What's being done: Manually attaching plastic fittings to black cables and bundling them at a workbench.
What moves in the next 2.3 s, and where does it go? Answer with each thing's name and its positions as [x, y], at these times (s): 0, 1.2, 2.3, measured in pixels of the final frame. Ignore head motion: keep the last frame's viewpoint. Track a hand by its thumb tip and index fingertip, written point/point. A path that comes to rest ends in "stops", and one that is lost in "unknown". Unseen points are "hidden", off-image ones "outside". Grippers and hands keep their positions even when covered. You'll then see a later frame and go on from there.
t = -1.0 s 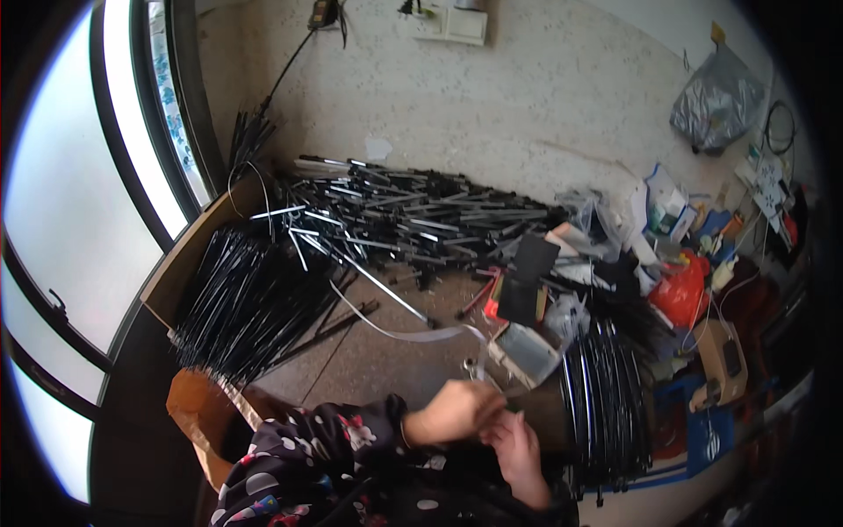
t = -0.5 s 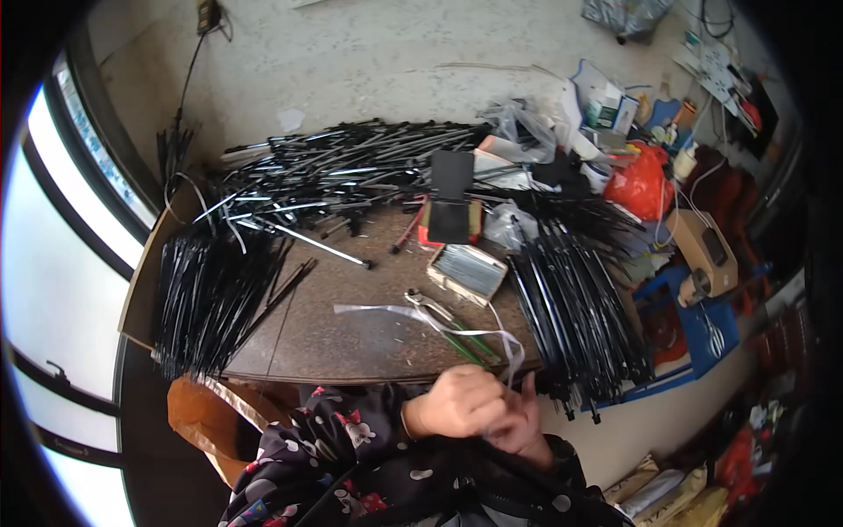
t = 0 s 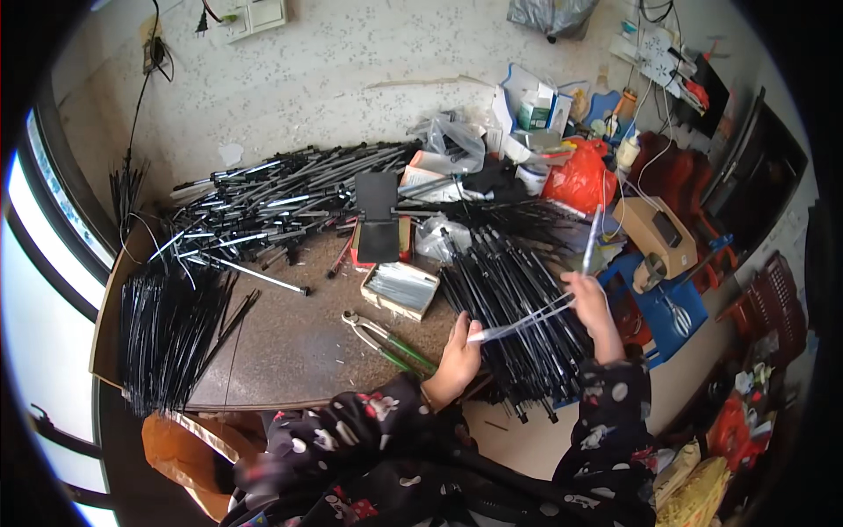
white plastic tying strip: [540, 316] [319, 330] [307, 249]
bundle of black cables with fittings: [514, 314] [331, 253] [269, 390]
left hand: [475, 322]/[463, 309] [249, 252]/[291, 240] [255, 325]/[268, 309]
right hand: [577, 274]/[567, 281] [346, 250]/[344, 222] [301, 277]/[295, 298]

